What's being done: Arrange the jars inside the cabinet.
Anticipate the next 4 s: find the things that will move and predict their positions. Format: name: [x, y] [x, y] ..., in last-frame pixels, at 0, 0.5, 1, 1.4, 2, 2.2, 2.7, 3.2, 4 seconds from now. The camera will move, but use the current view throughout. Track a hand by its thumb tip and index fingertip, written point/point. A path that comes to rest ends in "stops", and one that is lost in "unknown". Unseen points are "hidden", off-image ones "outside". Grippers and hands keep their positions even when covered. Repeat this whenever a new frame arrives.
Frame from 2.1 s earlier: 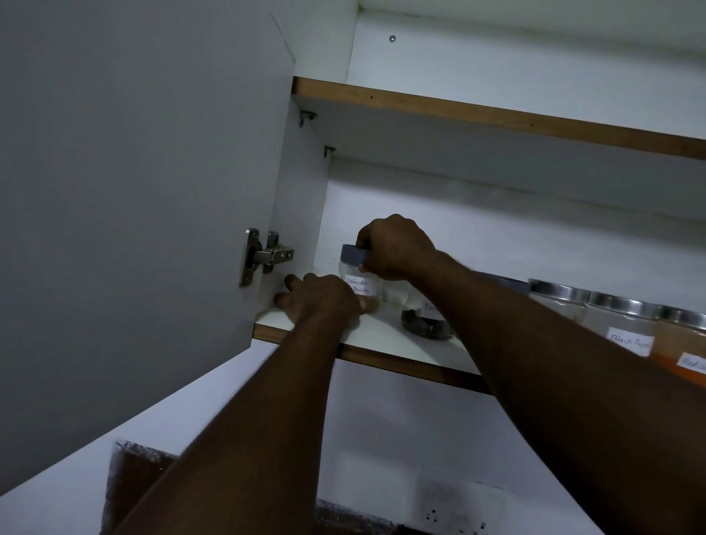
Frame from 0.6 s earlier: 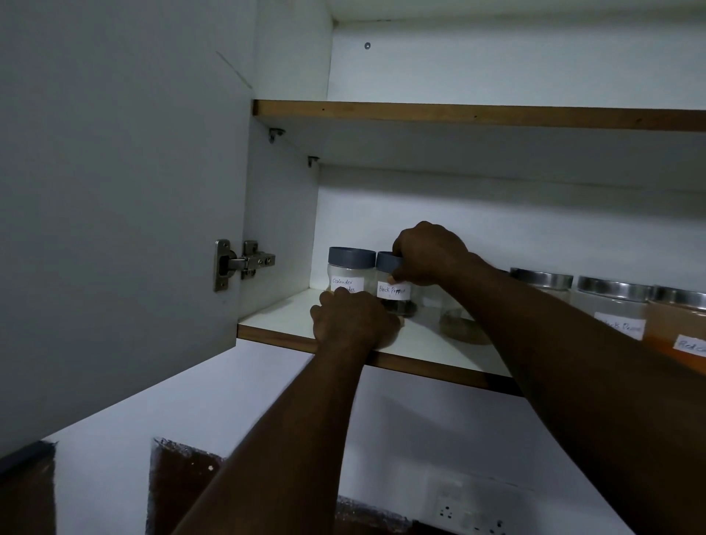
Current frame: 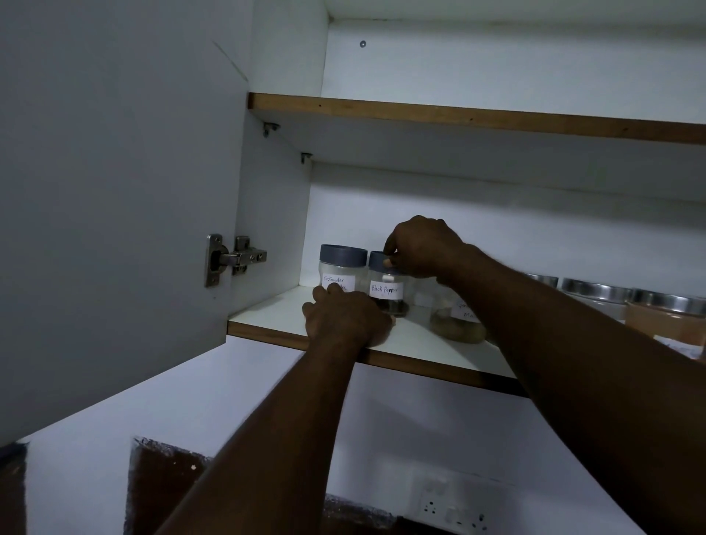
grey-lidded garam masala jar: [459, 310] [467, 306] [457, 299] [451, 294] stops
steel-lidded jar of brown cinnamon: [541, 282] [541, 282] [541, 282] [541, 282] [541, 282] [541, 282] [529, 307] [515, 304] [509, 303]
left hand: [391, 317]/[356, 298] [382, 324]/[376, 311] [458, 333]/[420, 319] [456, 332]/[416, 317] [456, 332]/[418, 316] [453, 332]/[424, 310] [521, 349]/[485, 339] [521, 347]/[479, 340] [520, 348]/[480, 336]
right hand: [384, 261]/[390, 255] [440, 292]/[441, 260] [458, 302]/[458, 275] [454, 298]/[456, 273] [451, 298]/[453, 269] [475, 283]/[474, 245] [515, 301]/[507, 265] [510, 300]/[502, 265] [511, 290]/[503, 247]

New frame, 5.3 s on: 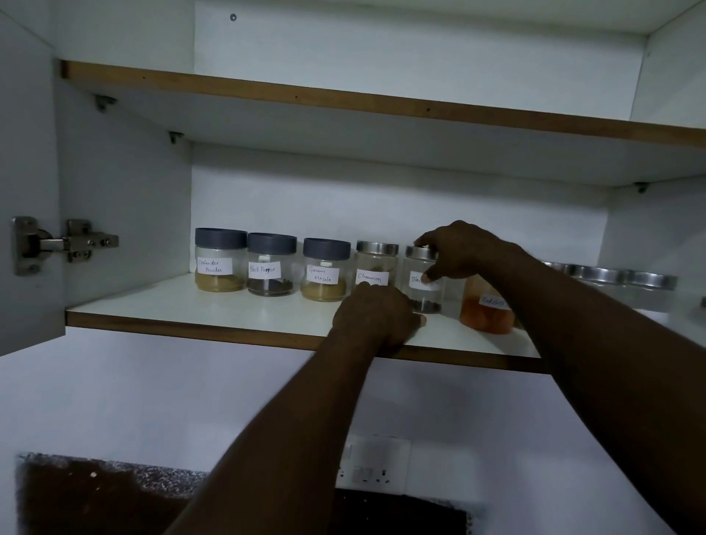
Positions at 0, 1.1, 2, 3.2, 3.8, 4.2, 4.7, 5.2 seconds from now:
steel-lidded red chilli powder jar: [488, 302] [474, 287] stops
steel-lidded jar of brown spice: [541, 291] [541, 291] [542, 297] [524, 291] stops
steel-lidded cloves jar: [593, 282] [593, 282] [593, 282] [597, 303] [581, 298] stops
left hand: [424, 317]/[404, 314] [517, 337]/[485, 333] [500, 340]/[483, 334] [568, 344]/[563, 332] [566, 344]/[559, 329] [566, 344]/[557, 330] [558, 350]/[558, 336] [559, 349]/[559, 337]
right hand: [423, 281]/[418, 242] [481, 279]/[473, 252] [523, 279]/[518, 245] [600, 304]/[586, 262] [582, 296]/[571, 259] [586, 296]/[573, 259] [608, 282]/[609, 242] [637, 301]/[634, 273]

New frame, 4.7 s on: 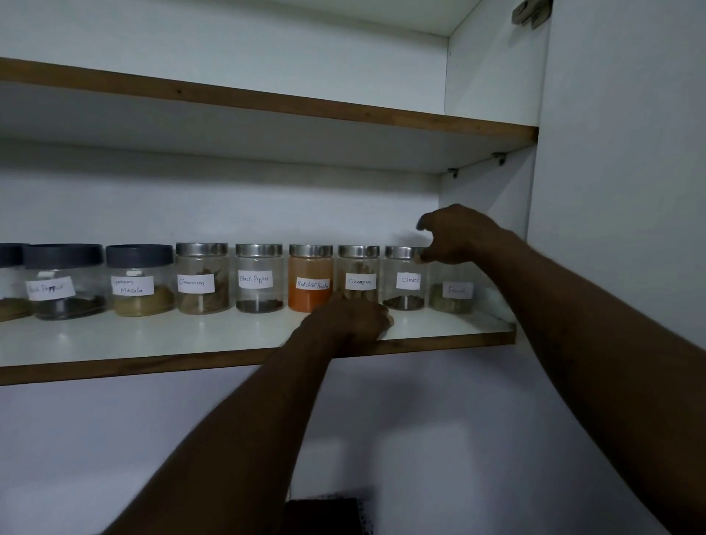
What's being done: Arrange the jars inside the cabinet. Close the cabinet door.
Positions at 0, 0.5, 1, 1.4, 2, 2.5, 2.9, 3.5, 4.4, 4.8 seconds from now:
wooden cabinet door with white inside: [623, 199] [623, 199] [623, 199] [623, 199] [623, 199] [623, 199] [623, 199] outside hidden hidden
left hand: [380, 330]/[387, 316] [380, 329]/[388, 317] [388, 316]/[378, 307] [373, 304]/[368, 313] [373, 342]/[367, 336] [458, 507]/[442, 427] unknown
right hand: [418, 260]/[422, 223] [447, 274]/[445, 249] [445, 277]/[442, 243] [419, 265]/[425, 243] [414, 374]/[423, 334] outside/[512, 484] unknown

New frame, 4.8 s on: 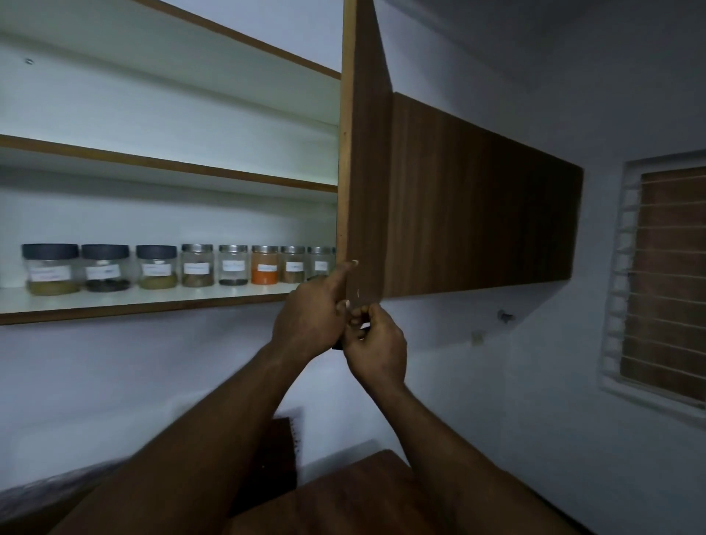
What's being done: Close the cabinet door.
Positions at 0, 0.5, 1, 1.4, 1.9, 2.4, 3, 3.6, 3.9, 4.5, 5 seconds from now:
wooden cabinet door with white inside: [366, 165] [329, 179] [316, 185] [322, 187] stops
wooden cabinet door with white inside: hidden outside outside outside outside outside outside [65, 146] [76, 144] [65, 157] [70, 158]
left hand: [346, 299]/[353, 256] [269, 310]/[275, 247] [249, 308]/[244, 261] [246, 313]/[245, 264] [127, 341]/[116, 285] outside outside [198, 307]/[175, 254] [223, 296]/[208, 251] [234, 295]/[225, 247] [235, 298]/[228, 250]
right hand: [337, 321]/[351, 322] [269, 304]/[286, 292] [275, 305]/[280, 277] [263, 304]/[274, 274] [132, 316]/[127, 284] outside outside [195, 271]/[202, 270] [219, 296]/[226, 265] [236, 293]/[248, 254] [241, 300]/[245, 260]

